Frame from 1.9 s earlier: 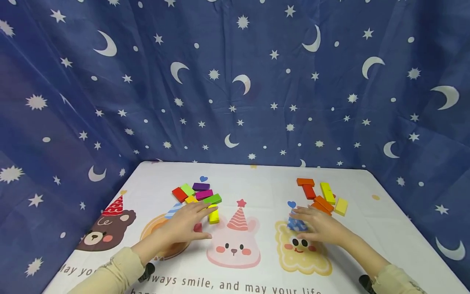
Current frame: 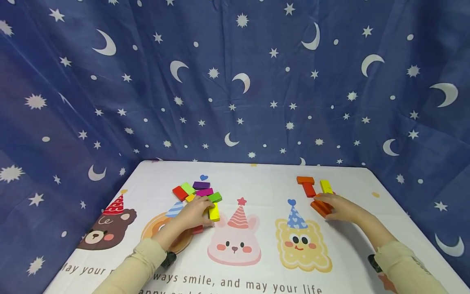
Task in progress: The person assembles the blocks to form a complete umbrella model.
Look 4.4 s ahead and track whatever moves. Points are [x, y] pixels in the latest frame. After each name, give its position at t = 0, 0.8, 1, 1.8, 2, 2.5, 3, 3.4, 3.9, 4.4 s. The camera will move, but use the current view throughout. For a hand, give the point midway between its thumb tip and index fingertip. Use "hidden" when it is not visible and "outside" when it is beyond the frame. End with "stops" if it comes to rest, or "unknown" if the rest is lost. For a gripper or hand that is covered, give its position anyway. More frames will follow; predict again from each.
yellow wooden block: [214, 212] [213, 211] [214, 212] [214, 210] [214, 211] [218, 211] [222, 212] [232, 217] [246, 226] [252, 232]
orange wooden block: [319, 209] [320, 210] [320, 209] [319, 209] [318, 209] [315, 211] [309, 212] [304, 211] [296, 215] [290, 221]
left hand: [214, 215] [215, 213] [214, 213] [214, 211] [215, 211] [218, 212] [222, 212] [232, 217] [247, 228] [253, 234]
right hand: [318, 209] [320, 210] [320, 211] [318, 210] [318, 211] [315, 212] [309, 213] [302, 212] [296, 216] [290, 221]

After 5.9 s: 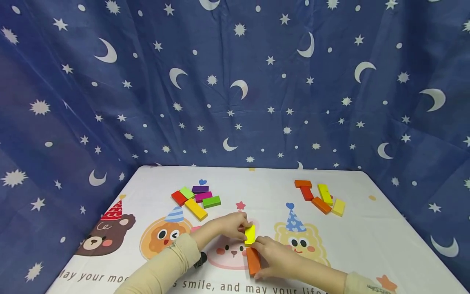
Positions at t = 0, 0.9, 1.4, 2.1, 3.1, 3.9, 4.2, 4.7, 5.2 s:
left hand: [249, 232] [249, 231] [249, 231] [248, 234] [239, 255] [244, 263] stops
right hand: [250, 263] [245, 262] [244, 260] [247, 259] [256, 252] [252, 254] [251, 251] [247, 249] [247, 249]

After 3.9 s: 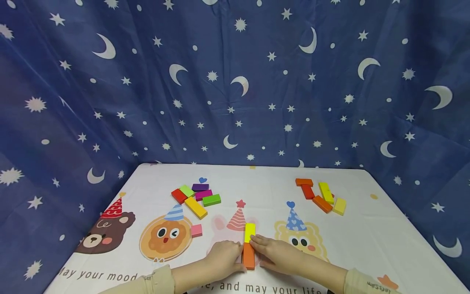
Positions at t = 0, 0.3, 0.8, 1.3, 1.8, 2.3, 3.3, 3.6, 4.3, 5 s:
left hand: [244, 262] [245, 259] [245, 260] [246, 260] [246, 258] [247, 256] [254, 245] stops
right hand: [252, 253] [251, 251] [247, 248] [247, 248] [249, 250] [252, 254] [280, 227] [288, 220] [315, 203] [324, 204]

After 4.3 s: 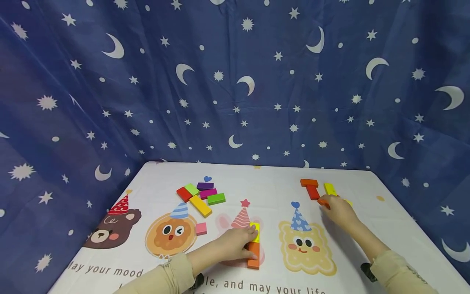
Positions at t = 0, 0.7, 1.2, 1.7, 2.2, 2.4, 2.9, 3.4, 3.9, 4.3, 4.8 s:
orange wooden block: [323, 203] [325, 203] [325, 204] [326, 203] [317, 199] [312, 197] [299, 202] [282, 207] [270, 210] [264, 211] [258, 211]
right hand: [320, 204] [330, 205] [328, 205] [326, 198] [316, 196] [311, 194] [299, 197] [282, 201] [269, 204] [264, 206] [259, 207]

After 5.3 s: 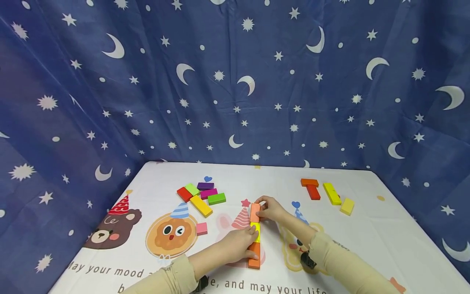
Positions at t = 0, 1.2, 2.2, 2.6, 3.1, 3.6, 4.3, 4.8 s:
left hand: [258, 246] [259, 246] [260, 246] [258, 242] [257, 239] stops
right hand: [255, 209] [255, 213] [255, 212] [255, 212] [256, 212] [271, 206] [311, 191] [332, 193]

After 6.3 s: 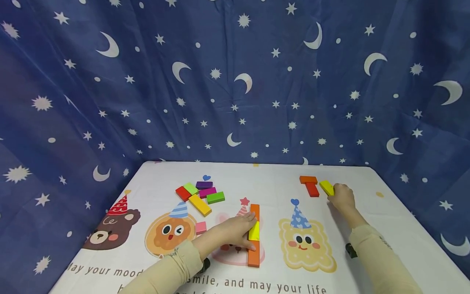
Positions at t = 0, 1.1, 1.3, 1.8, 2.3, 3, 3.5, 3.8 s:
yellow wooden block: [328, 189] [324, 185] [320, 184] [306, 183] [293, 186] [283, 192] [274, 195] [270, 197]
right hand: [332, 196] [325, 190] [323, 190] [310, 187] [298, 188] [287, 193] [279, 195] [274, 196]

